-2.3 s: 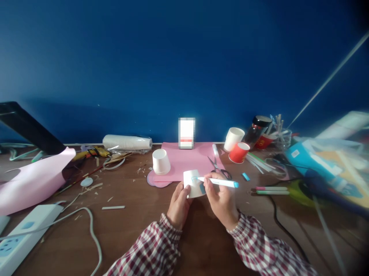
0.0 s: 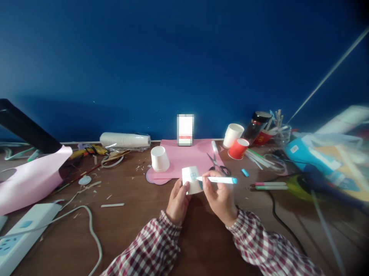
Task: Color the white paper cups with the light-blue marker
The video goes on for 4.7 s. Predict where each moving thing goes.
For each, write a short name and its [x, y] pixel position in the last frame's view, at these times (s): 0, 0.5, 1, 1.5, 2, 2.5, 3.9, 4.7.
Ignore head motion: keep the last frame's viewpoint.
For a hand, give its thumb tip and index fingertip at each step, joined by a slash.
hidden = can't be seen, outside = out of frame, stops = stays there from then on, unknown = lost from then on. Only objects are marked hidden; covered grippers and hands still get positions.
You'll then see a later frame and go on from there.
light-blue marker: [218, 179] [227, 177] [213, 185] [209, 186] [209, 178] [216, 184] [208, 192] [219, 187]
white paper cup with blue patch: [191, 180] [189, 178] [184, 176] [186, 172] [184, 173] [187, 173] [188, 174] [184, 175]
left hand: [189, 181]/[193, 177] [183, 177]/[189, 175] [178, 175]/[189, 171] [177, 173]/[190, 172] [184, 177]/[187, 173] [182, 179]/[188, 175] [181, 176]/[192, 173] [169, 173]/[189, 173]
right hand: [206, 177]/[203, 179] [214, 172]/[210, 170] [202, 179]/[201, 172] [201, 180]/[199, 174] [195, 170]/[193, 164] [204, 177]/[199, 170] [200, 185]/[196, 178] [205, 185]/[202, 185]

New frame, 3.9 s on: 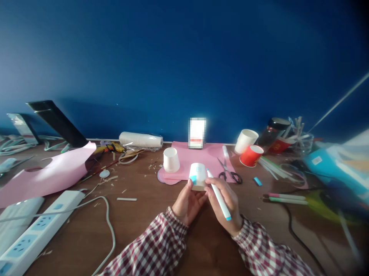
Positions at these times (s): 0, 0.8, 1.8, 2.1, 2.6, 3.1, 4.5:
light-blue marker: [219, 197] [230, 193] [227, 195] [226, 195] [227, 194] [228, 193] [231, 188]
left hand: [192, 178]/[202, 176] [180, 174]/[199, 176] [185, 175]/[200, 176] stops
right hand: [210, 189]/[207, 182] [216, 189]/[213, 190] [211, 193]/[209, 191] [212, 192]/[209, 192] [213, 191]/[211, 191] [215, 190]/[211, 193] [219, 186]/[215, 189]

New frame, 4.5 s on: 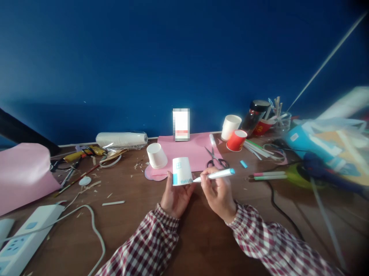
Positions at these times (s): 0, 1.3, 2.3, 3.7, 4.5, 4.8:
light-blue marker: [216, 176] [215, 172] [217, 169] [150, 123] [117, 170] [123, 150]
white paper cup with blue patch: [182, 172] [193, 179] [195, 176] [134, 134] [111, 179] [116, 182]
left hand: [170, 170]/[184, 168] [183, 178]/[191, 171] [180, 173]/[192, 169] [189, 174]/[190, 177] [182, 175]/[187, 167] [183, 175]/[187, 173]
right hand: [204, 176]/[201, 179] [203, 167]/[203, 161] [205, 163]/[207, 158] [134, 133]/[137, 118] [110, 181]/[104, 168] [111, 163]/[107, 149]

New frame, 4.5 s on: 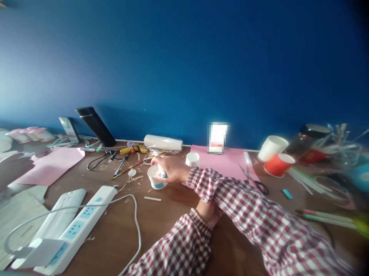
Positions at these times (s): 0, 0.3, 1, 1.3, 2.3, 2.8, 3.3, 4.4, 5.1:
light-blue marker: [161, 170] [172, 154] [219, 157] [223, 161] [219, 167] [264, 164] [261, 194] [252, 210] [267, 207]
white paper cup: [193, 159] [196, 162] [204, 169] [208, 171] [211, 168] [233, 169] [232, 179] [218, 186] [219, 188]
white paper cup: hidden hidden hidden hidden [208, 182] [203, 176] [197, 170] stops
left hand: [222, 190]/[224, 182] [224, 189]/[224, 188] [210, 180]/[189, 165] [213, 182]/[202, 170] [216, 190]/[200, 172] [203, 185]/[195, 167] [233, 198]/[224, 189] [212, 180]/[224, 184] [213, 182]/[227, 186]
right hand: [155, 178]/[152, 166] [162, 163]/[161, 151] [205, 162]/[207, 153] [209, 167]/[211, 155] [205, 170]/[208, 160] [246, 161]/[247, 154] [243, 186]/[252, 181] [241, 201]/[236, 192] [250, 198]/[244, 193]

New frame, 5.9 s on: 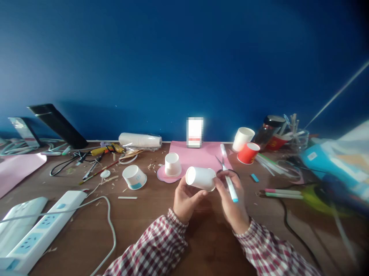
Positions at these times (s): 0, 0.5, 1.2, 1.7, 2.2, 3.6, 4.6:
light-blue marker: [230, 186] [232, 184] [228, 190] [229, 193] [226, 196] [224, 194] [229, 192]
left hand: [207, 189]/[197, 175] [193, 176]/[198, 175] [192, 175]/[202, 178] [191, 176]/[202, 178] [194, 176]/[200, 181] stops
right hand: [216, 178]/[220, 177] [224, 175]/[220, 170] [215, 187]/[214, 188] [213, 188]/[210, 185] [211, 191]/[208, 190] [210, 191]/[206, 188] [214, 189]/[210, 187]

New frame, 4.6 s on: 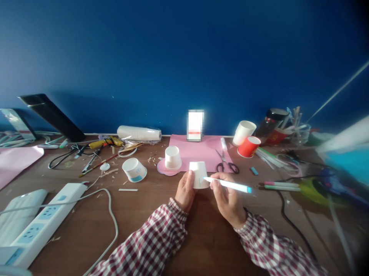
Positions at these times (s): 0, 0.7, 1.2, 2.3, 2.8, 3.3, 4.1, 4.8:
light-blue marker: [229, 185] [225, 186] [227, 185] [230, 181] [231, 181] [231, 181] [238, 180] [237, 173]
left hand: [194, 169]/[200, 175] [194, 170]/[200, 175] [192, 170]/[199, 173] [190, 168]/[200, 171] [190, 168]/[200, 170] [191, 168]/[202, 170] [190, 167]/[198, 168] [190, 168]/[196, 168]
right hand: [215, 181]/[211, 180] [211, 182]/[207, 180] [213, 181]/[210, 180] [217, 178]/[214, 176] [216, 178]/[214, 177] [216, 178]/[213, 178] [224, 175]/[219, 177] [230, 167]/[233, 159]

